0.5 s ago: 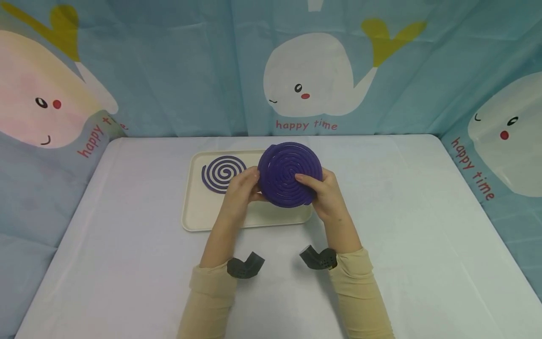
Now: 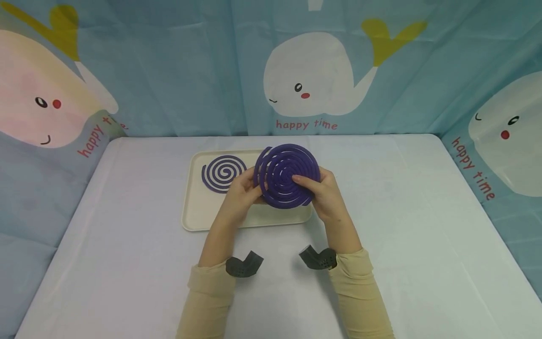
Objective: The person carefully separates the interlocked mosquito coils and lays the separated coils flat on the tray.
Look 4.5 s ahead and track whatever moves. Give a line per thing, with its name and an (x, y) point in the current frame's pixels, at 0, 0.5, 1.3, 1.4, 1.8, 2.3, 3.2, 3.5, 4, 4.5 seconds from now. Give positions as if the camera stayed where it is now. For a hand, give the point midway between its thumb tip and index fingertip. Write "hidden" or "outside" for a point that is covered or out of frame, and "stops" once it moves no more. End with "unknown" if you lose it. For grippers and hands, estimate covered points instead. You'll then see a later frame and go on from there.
purple spiral mosquito coil: (285, 176) (278, 172) (276, 173) (276, 174) (273, 173) (274, 189) (278, 185) (282, 177) (273, 178) (270, 180)
purple spiral mosquito coil: (290, 176) (282, 172) (281, 173) (281, 174) (278, 173) (279, 188) (283, 185) (287, 178) (279, 179) (275, 180)
left hand: (267, 178) (263, 173) (260, 173) (261, 175) (267, 179) (262, 190) (265, 183) (269, 180) (261, 178) (259, 178)
right hand: (289, 173) (293, 173) (301, 169) (301, 171) (297, 173) (295, 174) (299, 169) (304, 166) (299, 169) (292, 175)

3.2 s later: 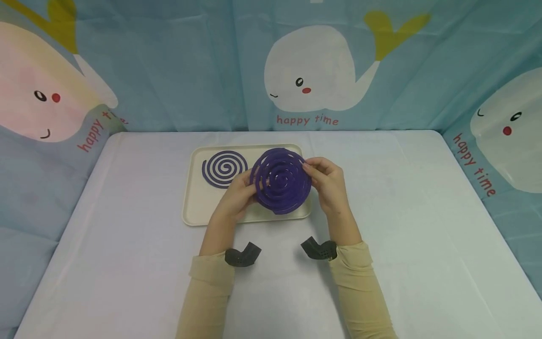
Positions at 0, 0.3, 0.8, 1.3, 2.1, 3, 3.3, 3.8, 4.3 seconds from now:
purple spiral mosquito coil: (279, 181) (283, 173) (274, 174) (271, 176) (272, 186) (244, 198) (228, 203) (223, 202) (223, 201)
purple spiral mosquito coil: (284, 181) (287, 174) (279, 175) (276, 176) (277, 183) (293, 191) (287, 197) (287, 195) (281, 196)
left hand: (265, 178) (269, 175) (262, 174) (260, 174) (262, 180) (233, 186) (218, 192) (207, 189) (197, 184)
right hand: (300, 165) (305, 162) (299, 164) (293, 171) (288, 177) (299, 178) (293, 184) (298, 181) (298, 185)

